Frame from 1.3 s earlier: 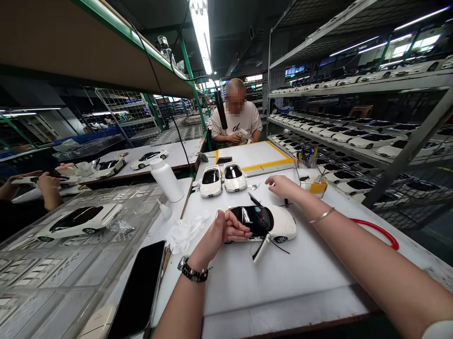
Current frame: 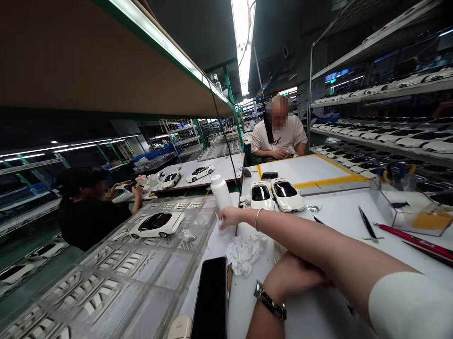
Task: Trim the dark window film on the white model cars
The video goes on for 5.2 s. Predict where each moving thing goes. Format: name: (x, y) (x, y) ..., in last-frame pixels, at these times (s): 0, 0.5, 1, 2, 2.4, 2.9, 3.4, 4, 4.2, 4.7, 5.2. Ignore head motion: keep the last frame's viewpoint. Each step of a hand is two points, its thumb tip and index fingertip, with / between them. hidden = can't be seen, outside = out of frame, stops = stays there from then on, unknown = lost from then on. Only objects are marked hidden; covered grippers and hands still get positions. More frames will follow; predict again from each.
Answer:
small translucent glue bottle: (222, 224) (355, 205) (407, 254) (371, 262) (372, 261) (369, 254) (429, 221) (351, 204) stops
metal tweezers: (367, 223) (367, 223) (367, 223) (367, 223) (367, 223) (367, 223) (367, 223) (367, 223) (367, 223) (385, 235) (401, 229)
right hand: (220, 231)/(223, 223) (338, 183)/(328, 192) (364, 247)/(373, 249) (343, 258)/(362, 265) (343, 258)/(362, 265) (342, 254)/(363, 261) (394, 214)/(396, 215) (347, 207)/(348, 198) (362, 213)/(357, 201) (380, 229)/(378, 234) (381, 222)/(381, 228)

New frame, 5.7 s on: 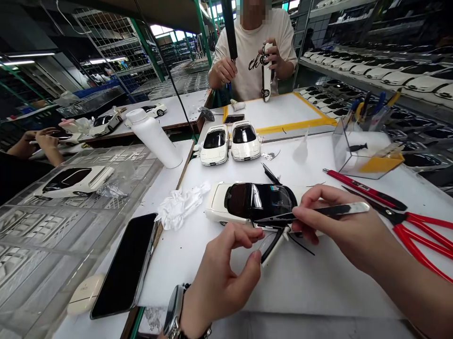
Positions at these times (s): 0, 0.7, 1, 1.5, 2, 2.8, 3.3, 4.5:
thin black trim strip: (253, 225) (257, 230) (259, 231) (261, 225) (264, 225) (265, 225) hidden hidden
left hand: (255, 254)/(250, 252) (247, 241)/(244, 234) (255, 225)/(254, 184) (254, 219)/(265, 190) stops
right hand: (295, 211)/(303, 214) (292, 211)/(307, 215) (294, 218)/(314, 219) (294, 226)/(310, 224) (291, 227)/(305, 224) (288, 229)/(299, 226) (289, 216)/(305, 218) (287, 221)/(302, 222)

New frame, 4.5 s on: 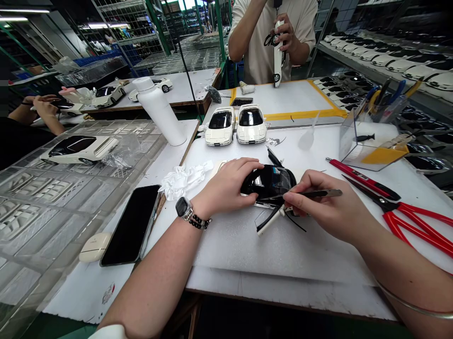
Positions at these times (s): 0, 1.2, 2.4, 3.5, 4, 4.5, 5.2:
metal tweezers: (309, 195) (310, 196) (304, 197) (293, 182) (289, 183) (292, 183) (300, 180)
right hand: (285, 196)/(298, 200) (285, 196)/(298, 201) (282, 196)/(296, 202) (274, 180)/(286, 186) (271, 182)/(283, 187) (275, 181)/(286, 188) (280, 176)/(294, 185)

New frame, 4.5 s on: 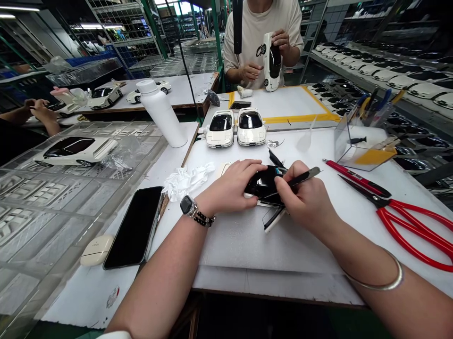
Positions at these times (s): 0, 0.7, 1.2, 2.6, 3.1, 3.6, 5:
metal tweezers: (296, 181) (303, 178) (280, 242) (449, 152) (411, 141) hidden (306, 186)
left hand: (254, 197)/(270, 170) (255, 197)/(270, 170) (270, 189)/(271, 170) (257, 162)/(260, 161) (221, 141)/(235, 154) (220, 142)/(234, 156) (224, 143)/(234, 156)
right hand: (279, 180)/(290, 186) (285, 174)/(298, 183) (255, 254)/(240, 248) (418, 153)/(440, 126) (406, 129)/(404, 122) unknown

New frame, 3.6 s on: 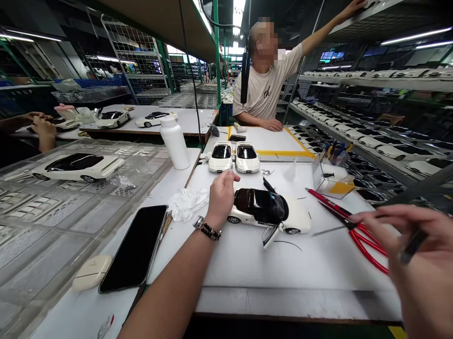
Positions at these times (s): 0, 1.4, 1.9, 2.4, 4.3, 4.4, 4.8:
white model car with black roof: (266, 210) (266, 210) (280, 209) (277, 207) (281, 213) (283, 211) (286, 213)
metal tweezers: hidden (296, 207) (362, 178) hidden (343, 195) (336, 195) (310, 196)
left hand: (230, 170)/(239, 181) (233, 171)/(239, 181) (265, 235)/(274, 197) (252, 218)/(252, 187) (267, 227)/(249, 192) (269, 216)/(254, 188) (267, 201)/(267, 203)

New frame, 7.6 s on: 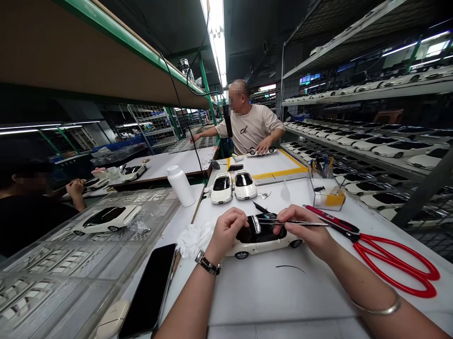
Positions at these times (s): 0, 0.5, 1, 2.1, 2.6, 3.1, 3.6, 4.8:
metal tweezers: (297, 223) (291, 227) (291, 225) (286, 228) (288, 228) (290, 227) (297, 218) (293, 221)
left hand: (243, 216)/(246, 227) (250, 226)/(251, 230) (234, 213)/(235, 217) (245, 220)/(246, 223) (249, 221)/(251, 223) (241, 218)/(244, 222) (231, 209)/(232, 220) (233, 211)/(235, 212)
right hand: (285, 225)/(283, 224) (279, 230)/(275, 229) (281, 227)/(277, 226) (278, 233)/(272, 232) (278, 232)/(272, 233) (279, 229)/(273, 231) (285, 220)/(278, 223) (284, 223)/(276, 225)

